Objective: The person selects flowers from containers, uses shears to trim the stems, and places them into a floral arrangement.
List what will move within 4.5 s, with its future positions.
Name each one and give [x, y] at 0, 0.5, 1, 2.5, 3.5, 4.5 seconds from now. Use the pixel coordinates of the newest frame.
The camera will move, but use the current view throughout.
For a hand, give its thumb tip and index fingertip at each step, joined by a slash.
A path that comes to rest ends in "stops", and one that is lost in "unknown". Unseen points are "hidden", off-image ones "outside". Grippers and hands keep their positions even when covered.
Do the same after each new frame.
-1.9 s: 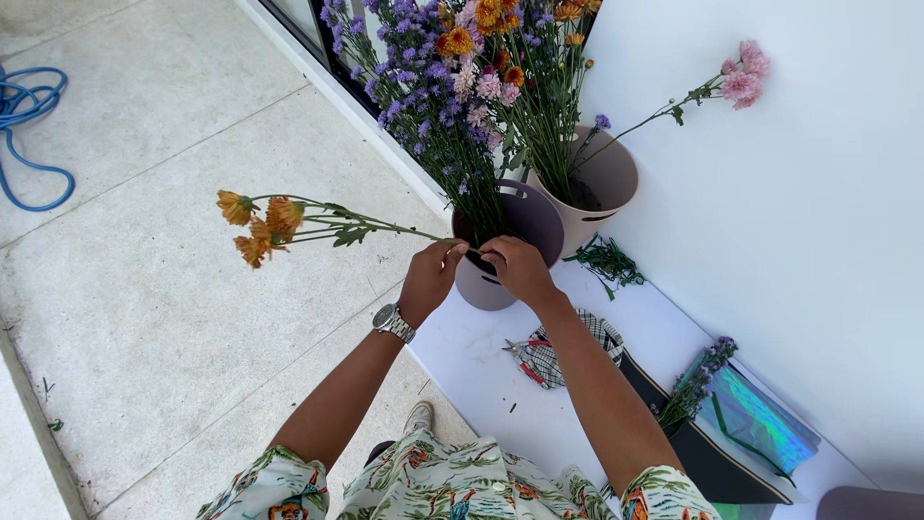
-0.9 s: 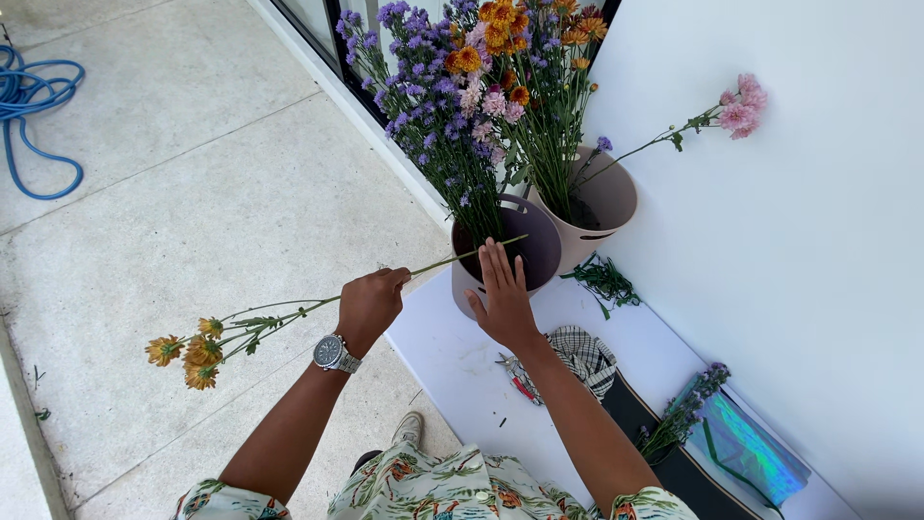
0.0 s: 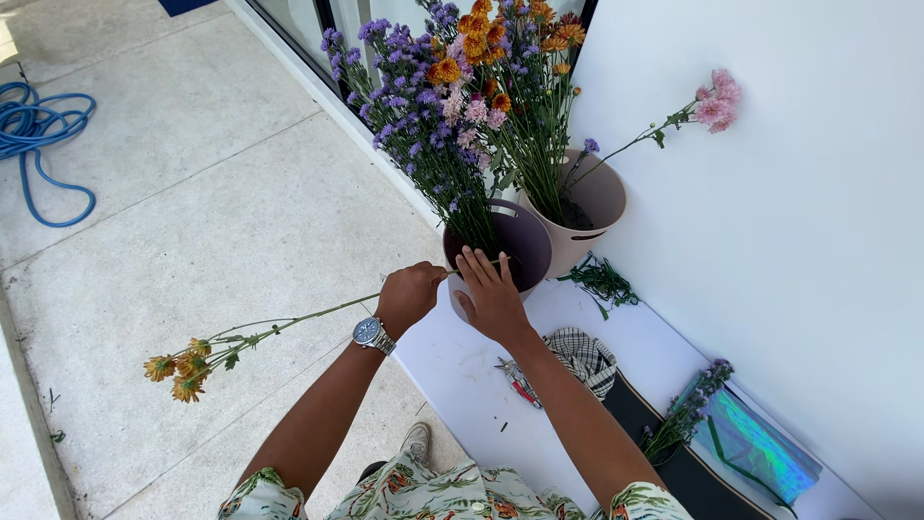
orange chrysanthemum stem: [321, 313] [340, 319] [339, 317] [309, 304] [287, 302] [305, 373]
black-and-white checked cloth: [575, 361] [575, 363] [562, 360] [481, 271] [475, 269] [572, 311]
left hand: [443, 275]/[446, 273] [441, 284]/[443, 280] [443, 293]/[449, 288] [435, 295]/[431, 294] [415, 304]/[414, 304] [407, 354]/[405, 352]
right hand: [457, 284]/[457, 252] [524, 350]/[521, 337] [561, 378]/[581, 374] [500, 299]/[479, 259] [450, 308]/[458, 260] [571, 320]/[582, 311]

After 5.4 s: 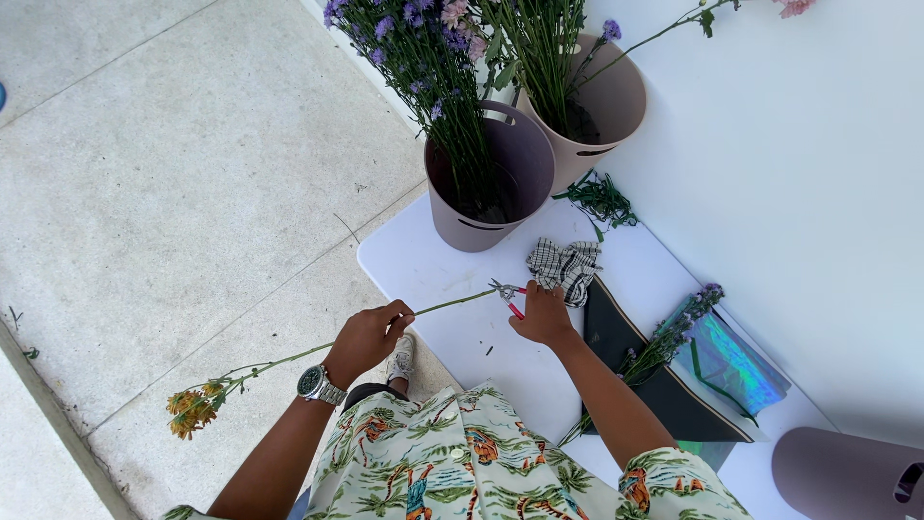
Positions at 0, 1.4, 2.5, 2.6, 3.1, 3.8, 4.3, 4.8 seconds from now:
orange chrysanthemum stem: [318, 348] [337, 349] [340, 353] [340, 354] [333, 355] [326, 301] [348, 214] [554, 295]
small red-handled pruning shears: [511, 296] [525, 325] [516, 326] [516, 327] [515, 315] stops
left hand: [406, 322]/[406, 322] [422, 326]/[423, 327] [417, 328]/[422, 326] [417, 328]/[423, 328] [420, 327]/[424, 327] [424, 295]/[423, 295] [482, 278]/[494, 271] [578, 349]/[589, 334]
right hand: [514, 325]/[526, 294] [512, 345]/[523, 322] [508, 348]/[522, 328] [510, 347]/[522, 328] [510, 330]/[521, 321] [519, 296]/[525, 285] [503, 275]/[498, 265] [606, 438]/[603, 431]

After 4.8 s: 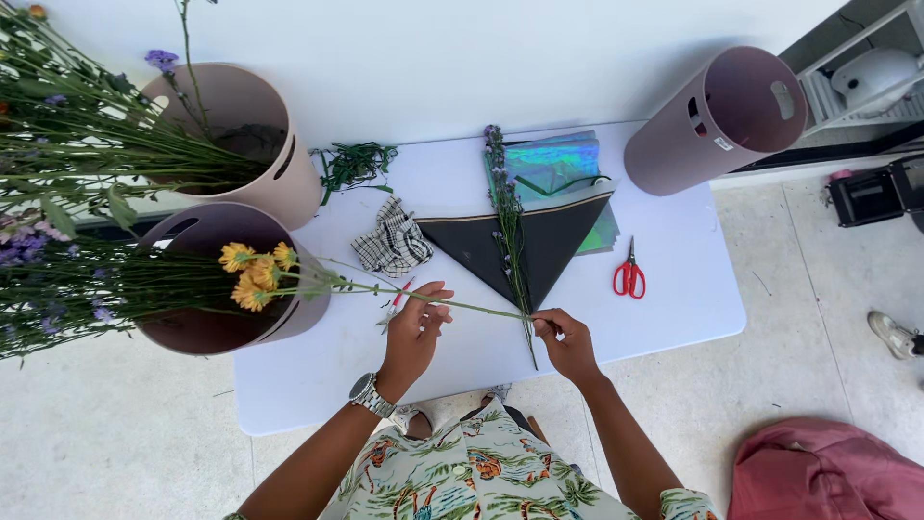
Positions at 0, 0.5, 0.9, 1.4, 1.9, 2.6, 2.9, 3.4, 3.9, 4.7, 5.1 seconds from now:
orange chrysanthemum stem: [390, 290] [541, 238] [549, 227] [544, 232] [525, 230] stops
left hand: [445, 308]/[441, 286] [539, 238]/[537, 229] [536, 217]/[530, 211] [528, 215]/[521, 208] [514, 267]/[511, 256] [448, 404]/[449, 412] [406, 429]/[411, 432] [386, 431]/[395, 432] [293, 399]/[299, 386] [163, 310]/[148, 310] [166, 320]/[147, 315]
right hand: [532, 323]/[526, 320] [551, 334]/[548, 334] [556, 320]/[555, 313] [548, 315]/[545, 296] [566, 328]/[558, 307] [524, 349]/[514, 345] [469, 366]/[459, 363] [426, 363]/[419, 366] [363, 323]/[355, 327] [235, 300]/[222, 284] [228, 306]/[218, 289]

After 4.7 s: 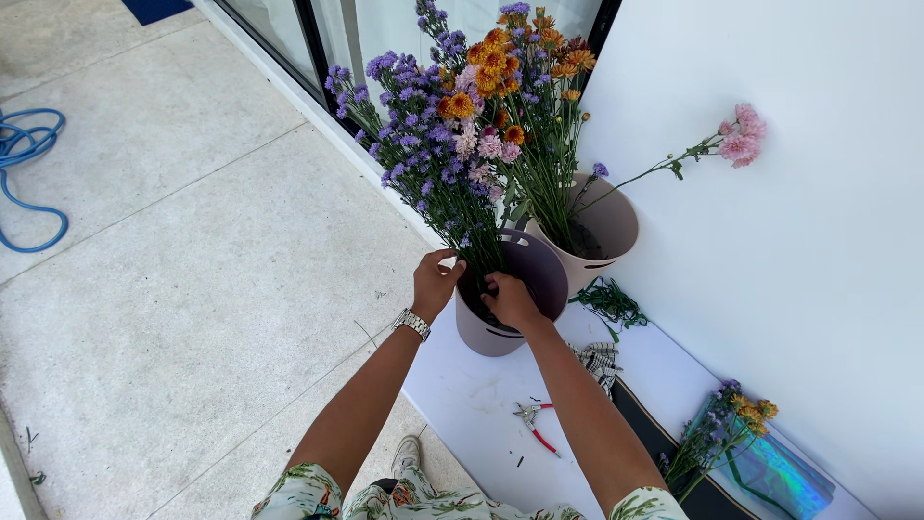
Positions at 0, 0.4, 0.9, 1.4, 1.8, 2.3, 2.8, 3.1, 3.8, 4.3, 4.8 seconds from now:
bunch of purple aster stems: [422, 181] [419, 191] [390, 207] [391, 226] [416, 213] [420, 210] [394, 205] [397, 193] [351, 288] [387, 193] [430, 192]
left hand: [462, 260]/[454, 252] [458, 265]/[451, 254] [446, 283]/[439, 273] [456, 299]/[444, 286] [469, 297]/[458, 291] [479, 302]/[463, 301] [463, 284]/[452, 291] [465, 291]/[453, 279] [445, 318]/[425, 301] [491, 292]/[465, 318] [504, 279]/[485, 277]
right hand: [484, 292]/[486, 278] [478, 291]/[482, 279] [469, 304]/[472, 298] [473, 302]/[474, 294] [481, 305]/[487, 285] [480, 312]/[491, 281] [484, 307]/[483, 304] [487, 306]/[488, 303] [490, 315]/[490, 304] [495, 302]/[485, 295] [498, 309]/[493, 300]

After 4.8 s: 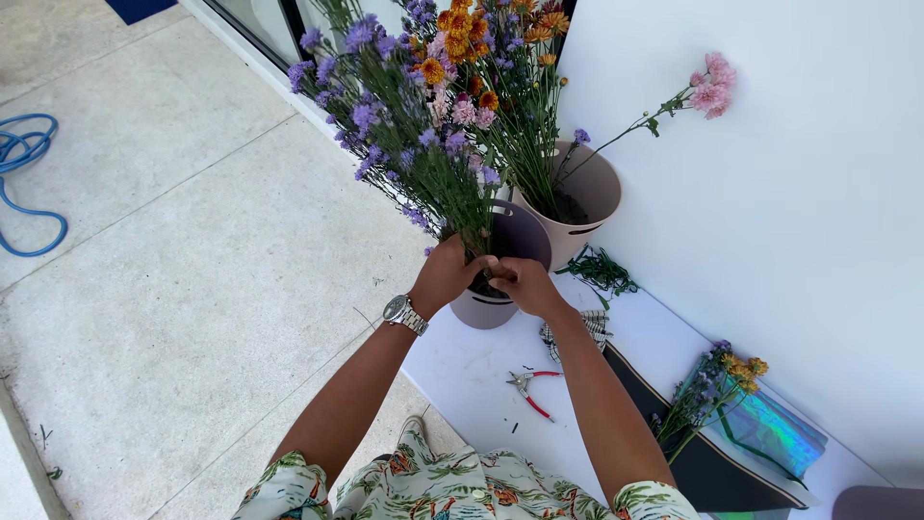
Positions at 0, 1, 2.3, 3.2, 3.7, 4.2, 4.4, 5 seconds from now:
black-and-white checked cloth: [585, 332] [585, 332] [585, 332] [574, 330] [575, 319] [508, 369] [526, 378] [600, 360]
bunch of purple aster stems: [416, 162] [391, 142] [365, 332] [364, 422] [333, 416] [354, 380] [366, 361] [388, 346]
left hand: [493, 245]/[475, 245] [488, 248]/[479, 253] [520, 400]/[521, 397] [453, 390]/[455, 391] [419, 374]/[425, 373] [472, 372]/[478, 369] [489, 375]/[492, 376] [508, 369]/[517, 373]
right hand: [491, 277]/[485, 269] [490, 261]/[484, 256] [524, 366]/[514, 361] [576, 327]/[567, 318] [571, 331]/[584, 315] [516, 392]/[505, 351] [552, 404]/[536, 377] [606, 396]/[605, 352]

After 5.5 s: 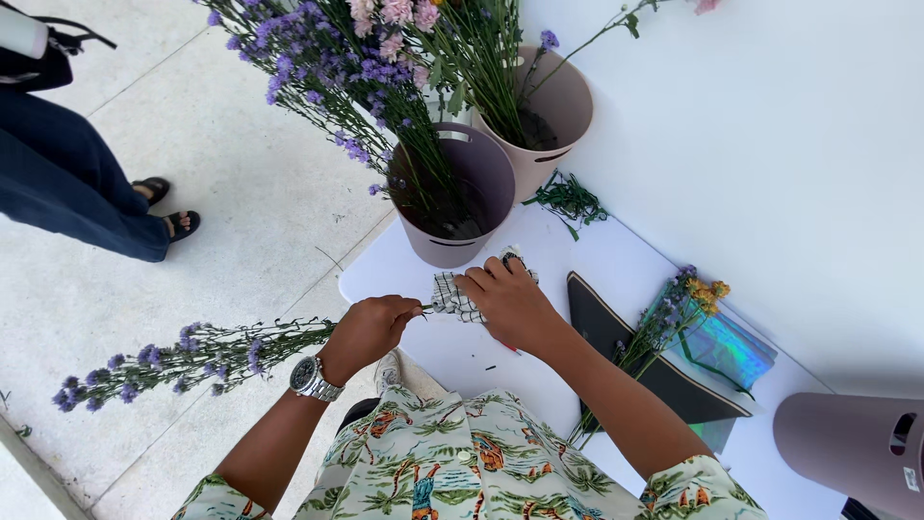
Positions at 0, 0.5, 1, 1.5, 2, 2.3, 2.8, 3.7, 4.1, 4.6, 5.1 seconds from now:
black-and-white checked cloth: [465, 290] [336, 303] [441, 307] [581, 263] [565, 249] stops
small red-handled pruning shears: [505, 342] [505, 342] [505, 342] [505, 342] [505, 342] [503, 324] [516, 326] [497, 308] stops
bunch of purple aster stems: [282, 341] [134, 454] [209, 396] [337, 331] [319, 354] [316, 366] [321, 384] [327, 396] [324, 395] stops
left hand: [413, 312]/[424, 308] [278, 359]/[290, 347] [340, 346]/[352, 339] [439, 312]/[445, 310] [418, 323]/[423, 320] [409, 331]/[416, 327] [397, 340]/[404, 350] [382, 353]/[391, 367] stops
right hand: [485, 311]/[466, 289] [363, 304]/[332, 286] [467, 303]/[444, 297] [585, 268]/[588, 249] [502, 321]/[510, 303] [506, 354]/[514, 317] [509, 361]/[502, 342] [483, 333]/[497, 310] stops

